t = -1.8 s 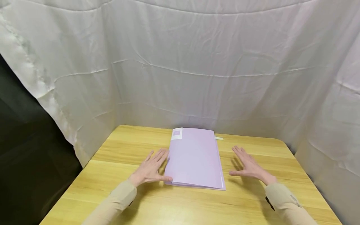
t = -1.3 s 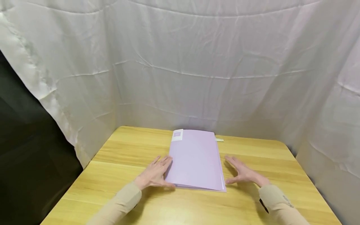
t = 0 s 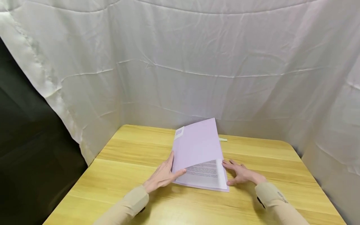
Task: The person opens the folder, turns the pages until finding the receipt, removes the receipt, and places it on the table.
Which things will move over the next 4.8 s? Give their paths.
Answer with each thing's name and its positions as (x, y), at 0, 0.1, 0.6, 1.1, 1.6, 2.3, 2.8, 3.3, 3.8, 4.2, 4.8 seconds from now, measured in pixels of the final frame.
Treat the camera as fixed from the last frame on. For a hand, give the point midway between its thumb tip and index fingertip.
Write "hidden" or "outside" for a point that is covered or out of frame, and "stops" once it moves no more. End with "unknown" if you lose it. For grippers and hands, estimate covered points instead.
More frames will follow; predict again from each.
lavender clip folder: (197, 155) (196, 154) (194, 155) (185, 154) (181, 154) (176, 154) (174, 154) (174, 155) (174, 155) (175, 154) (178, 158)
left hand: (180, 159) (179, 157) (177, 150) (172, 138) (161, 130) (150, 133) (137, 134) (136, 140) (151, 149) (163, 153) (170, 161)
right hand: (225, 174) (225, 174) (225, 174) (225, 174) (225, 174) (225, 173) (223, 171) (221, 170) (218, 166) (216, 164) (221, 167)

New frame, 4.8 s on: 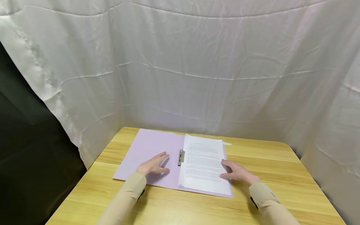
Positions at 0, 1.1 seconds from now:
lavender clip folder: (178, 160) (184, 171)
left hand: (170, 163) (185, 163)

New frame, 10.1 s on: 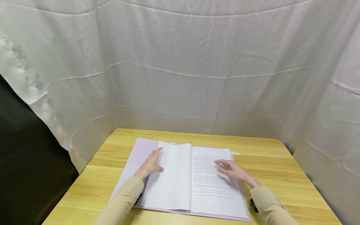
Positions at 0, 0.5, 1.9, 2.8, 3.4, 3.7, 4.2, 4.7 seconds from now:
white sheet with heading and paragraphs: (215, 180) (215, 180) (215, 180) (214, 174) stops
left hand: (163, 158) (164, 160) (175, 170) unknown
right hand: (217, 165) (219, 161) (223, 149) (226, 146) (228, 146) (226, 147) stops

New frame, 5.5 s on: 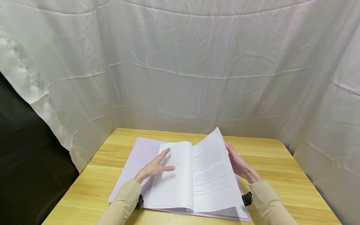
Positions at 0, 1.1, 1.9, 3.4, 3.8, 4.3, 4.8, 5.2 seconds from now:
white sheet with heading and paragraphs: (214, 171) (198, 171) (184, 168) (173, 174) stops
white sheet with short paragraph: (231, 212) (231, 212) (231, 212) (231, 212) (231, 212) (231, 212) (231, 212) (215, 182)
left hand: (173, 157) (183, 152) (182, 152) (166, 159) (165, 161) stops
right hand: (224, 144) (213, 145) (206, 151) (219, 152) (220, 152) (223, 151) stops

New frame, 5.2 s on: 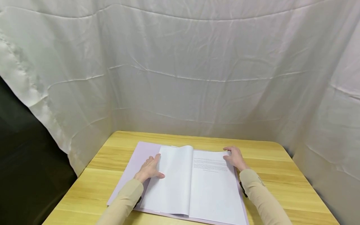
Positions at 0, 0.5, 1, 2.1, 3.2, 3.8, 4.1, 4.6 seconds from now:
white sheet with short paragraph: (214, 184) (215, 184) (215, 184) (215, 182) (213, 177) (208, 176) (202, 176) (191, 174)
left hand: (162, 165) (163, 167) (164, 167) (167, 168) (173, 160) (179, 158) (182, 157) (182, 153)
right hand: (225, 153) (227, 152) (228, 151) (224, 148) (223, 143) (217, 143) (213, 144) (207, 147)

